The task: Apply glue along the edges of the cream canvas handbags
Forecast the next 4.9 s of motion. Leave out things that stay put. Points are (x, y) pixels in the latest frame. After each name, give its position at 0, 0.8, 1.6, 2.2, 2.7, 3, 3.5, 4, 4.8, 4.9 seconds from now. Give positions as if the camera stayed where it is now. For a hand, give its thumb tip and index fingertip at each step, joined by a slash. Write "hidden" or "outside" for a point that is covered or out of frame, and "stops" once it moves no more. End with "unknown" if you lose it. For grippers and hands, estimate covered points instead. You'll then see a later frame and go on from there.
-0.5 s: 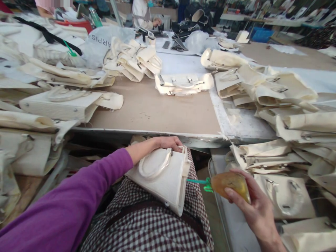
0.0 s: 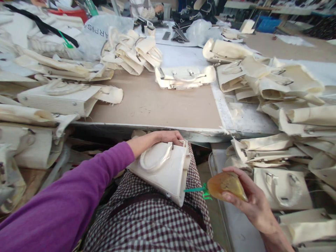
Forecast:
cream canvas handbag: (162, 169) (162, 169) (162, 169) (162, 169) (154, 183) (147, 161) (143, 155) (142, 152) stops
glue bottle with green nozzle: (225, 187) (224, 196) (225, 182) (223, 195) (271, 202) (270, 201) (229, 179) (211, 159) (211, 160) (210, 162)
left hand: (182, 150)/(182, 150) (182, 150)/(182, 150) (183, 151)/(182, 150) (184, 151)/(183, 150) (166, 144)/(167, 150) (143, 144)/(156, 149) (156, 150)/(163, 155) (158, 148)/(161, 152) stops
right hand: (223, 191)/(225, 172) (225, 201)/(225, 180) (223, 186)/(227, 170) (222, 200)/(222, 179) (290, 206)/(265, 184) (284, 203)/(267, 185) (230, 177)/(232, 168) (209, 158)/(215, 152) (209, 157)/(212, 154) (209, 158)/(211, 156)

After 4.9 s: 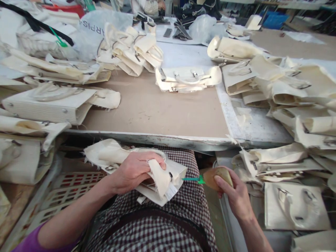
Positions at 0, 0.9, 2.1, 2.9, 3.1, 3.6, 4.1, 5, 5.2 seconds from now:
cream canvas handbag: (139, 172) (140, 173) (141, 177) (144, 174) (145, 173) (145, 172) (143, 173) (139, 176) (120, 195)
glue bottle with green nozzle: (217, 179) (216, 179) (212, 207) (217, 193) (214, 194) (216, 191) (216, 192) hidden hidden
left hand: (159, 170)/(162, 174) (159, 174)/(162, 177) (159, 182)/(163, 182) (158, 182)/(163, 180) (158, 183)/(162, 181) (160, 181)/(163, 179) (160, 181)/(163, 179) (142, 165)/(149, 164) (136, 143)/(134, 153)
right hand: (217, 176)/(218, 170) (216, 177)/(220, 171) (214, 204)/(211, 192) (217, 189)/(219, 184) (215, 190)/(214, 185) (216, 188)/(219, 182) (216, 190)/(220, 184) unknown

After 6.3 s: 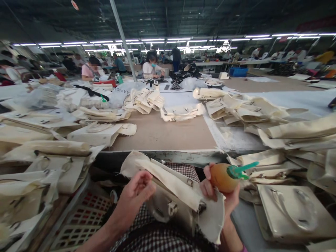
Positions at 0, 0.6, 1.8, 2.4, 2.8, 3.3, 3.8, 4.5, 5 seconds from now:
cream canvas handbag: (173, 196) (160, 180) (158, 196) stops
glue bottle with green nozzle: (224, 177) (208, 157) hidden (214, 185) (213, 197) (214, 202) (215, 203) (214, 192) (212, 185)
left hand: (156, 181)/(155, 180) (183, 191)/(189, 189) (173, 166)/(176, 171) stops
right hand: (235, 176)/(212, 167) (221, 151)/(202, 161) unknown

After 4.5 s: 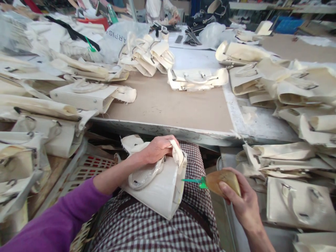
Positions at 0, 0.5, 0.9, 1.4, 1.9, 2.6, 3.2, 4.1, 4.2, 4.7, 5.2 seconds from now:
cream canvas handbag: (155, 179) (155, 179) (155, 178) (154, 174) (163, 136) (139, 162) (138, 154) (138, 154) (138, 154) (138, 157) (137, 162)
glue bottle with green nozzle: (222, 183) (221, 176) (227, 184) (226, 173) (254, 180) (222, 180) (206, 160) (206, 161) (208, 161) (208, 163) (209, 171)
left hand: (174, 149)/(178, 153) (175, 149)/(178, 153) (172, 145)/(176, 148) (167, 142)/(169, 142) (153, 133)/(158, 120) (159, 167)/(158, 170) (150, 155)/(150, 162) (152, 160)/(151, 166) (152, 160)/(150, 166) (154, 163)/(153, 167) (153, 169)/(154, 174)
right hand: (221, 181)/(224, 171) (219, 178)/(225, 167) (233, 180)/(223, 171) (226, 171)/(227, 163) (260, 179)/(250, 168) (223, 179)/(225, 172) (203, 161)/(209, 151) (204, 163)/(209, 153) (206, 163)/(211, 153) (206, 164)/(210, 155) (206, 166)/(211, 164)

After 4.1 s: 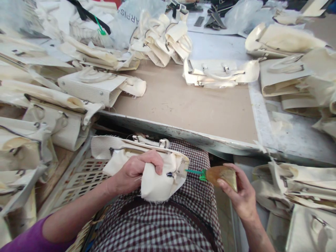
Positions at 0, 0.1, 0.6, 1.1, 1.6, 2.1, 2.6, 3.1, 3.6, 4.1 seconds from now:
cream canvas handbag: (144, 167) (144, 167) (143, 169) (142, 176) (145, 174) (147, 174) (148, 172) stops
glue bottle with green nozzle: (221, 177) (223, 177) (223, 180) (223, 188) (219, 196) (219, 202) (219, 204) (218, 201) (220, 196) (220, 196)
left hand: (160, 179)/(157, 182) (160, 178)/(157, 182) (162, 181)/(160, 183) (160, 190)/(160, 192) (162, 195)/(161, 194) (163, 193)/(161, 194) (163, 194)/(163, 194) (164, 191)/(163, 191) stops
right hand: (219, 180)/(225, 167) (220, 179)/(228, 167) (220, 181)/(227, 169) (221, 184)/(225, 178) (221, 191)/(218, 187) (220, 196)/(217, 190) (220, 199)/(217, 191) (219, 198)/(217, 189) (220, 193)/(224, 186) (221, 192)/(223, 187)

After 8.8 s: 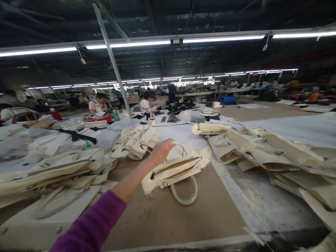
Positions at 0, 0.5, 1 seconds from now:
cream canvas handbag: (176, 168) outside outside
left hand: (174, 145)/(174, 145) (165, 232)/(165, 230) outside

